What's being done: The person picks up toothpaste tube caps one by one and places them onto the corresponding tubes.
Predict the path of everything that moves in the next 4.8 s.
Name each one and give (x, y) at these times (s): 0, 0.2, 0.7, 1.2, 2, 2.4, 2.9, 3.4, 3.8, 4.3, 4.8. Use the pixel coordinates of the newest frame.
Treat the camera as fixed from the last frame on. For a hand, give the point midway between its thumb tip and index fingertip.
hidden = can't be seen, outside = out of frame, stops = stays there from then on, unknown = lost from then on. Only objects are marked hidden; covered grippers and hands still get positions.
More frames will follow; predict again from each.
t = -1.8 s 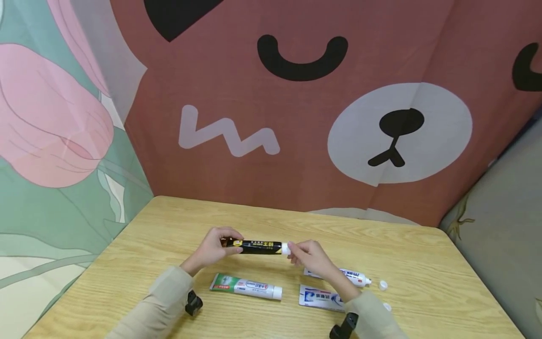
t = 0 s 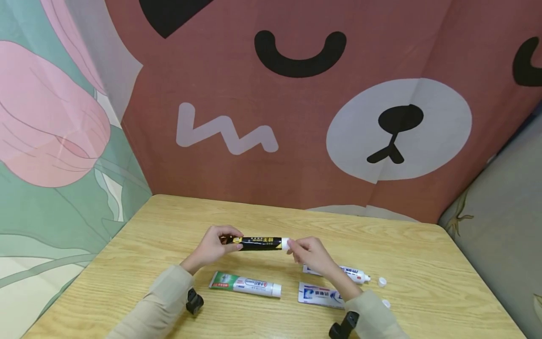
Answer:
black toothpaste tube: (255, 243) (256, 244) (257, 245) (253, 249) (250, 253) stops
left hand: (246, 242) (246, 243) (248, 244) (244, 247) (246, 243) (270, 248) (304, 258) (332, 274) (340, 282) (341, 287) (341, 292)
right hand: (291, 251) (288, 246) (286, 250) (281, 253) (282, 250) (304, 257) (335, 265) (361, 272) (371, 278) (387, 290) (389, 300)

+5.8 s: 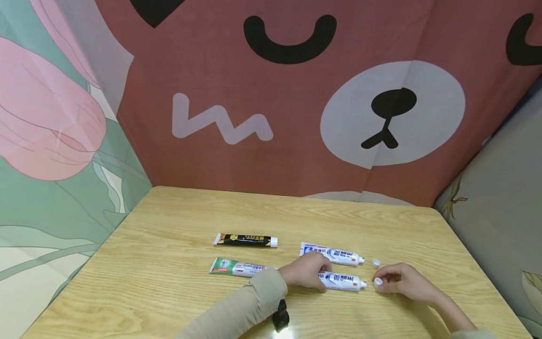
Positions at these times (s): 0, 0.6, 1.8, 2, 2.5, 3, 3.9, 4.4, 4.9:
white and blue toothpaste tube: (333, 281) (336, 284) (337, 268) stops
small white toothpaste cap: (379, 282) (378, 279) (378, 266) (378, 266) (377, 269) stops
left hand: (330, 285) (332, 286) (335, 272) stops
right hand: (379, 285) (379, 281) (380, 267) (380, 267) (378, 271) stops

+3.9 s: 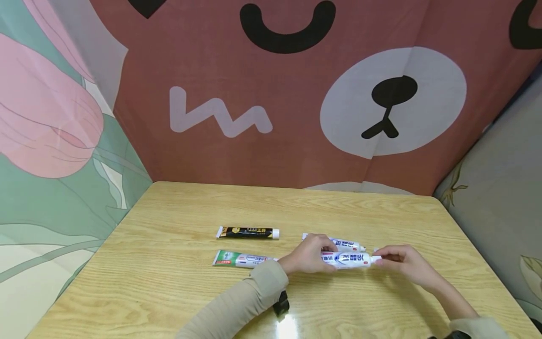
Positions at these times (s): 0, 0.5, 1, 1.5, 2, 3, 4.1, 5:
right hand: (379, 260) (383, 264) (381, 263) (382, 265) (389, 267) (386, 267) (381, 268) (383, 272)

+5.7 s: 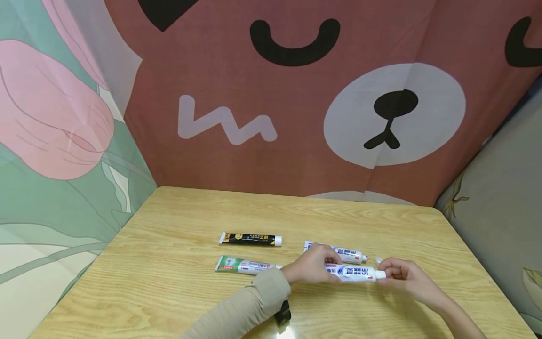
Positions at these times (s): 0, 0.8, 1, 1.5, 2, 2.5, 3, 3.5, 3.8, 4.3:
white and blue toothpaste tube: (343, 272) (343, 276) (342, 279) (342, 284) stops
small white toothpaste cap: (381, 274) (381, 277) (378, 280) (376, 284) stops
left hand: (346, 276) (346, 279) (345, 282) (343, 278) (341, 262) (342, 252) (339, 254) (338, 258) (339, 261) (343, 262)
right hand: (382, 278) (382, 280) (381, 283) (379, 287) (381, 273) (381, 258) (377, 259) (377, 261) (379, 259) (378, 255)

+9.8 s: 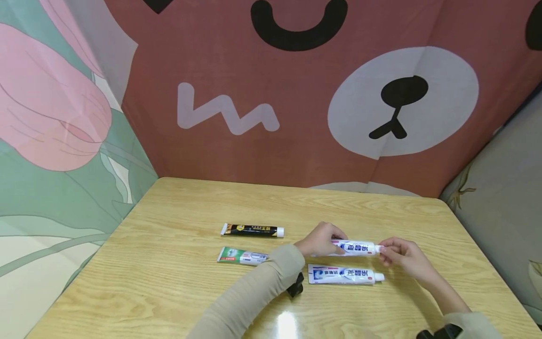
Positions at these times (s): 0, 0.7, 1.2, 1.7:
left hand: (351, 250) (351, 249) (343, 242) (338, 230)

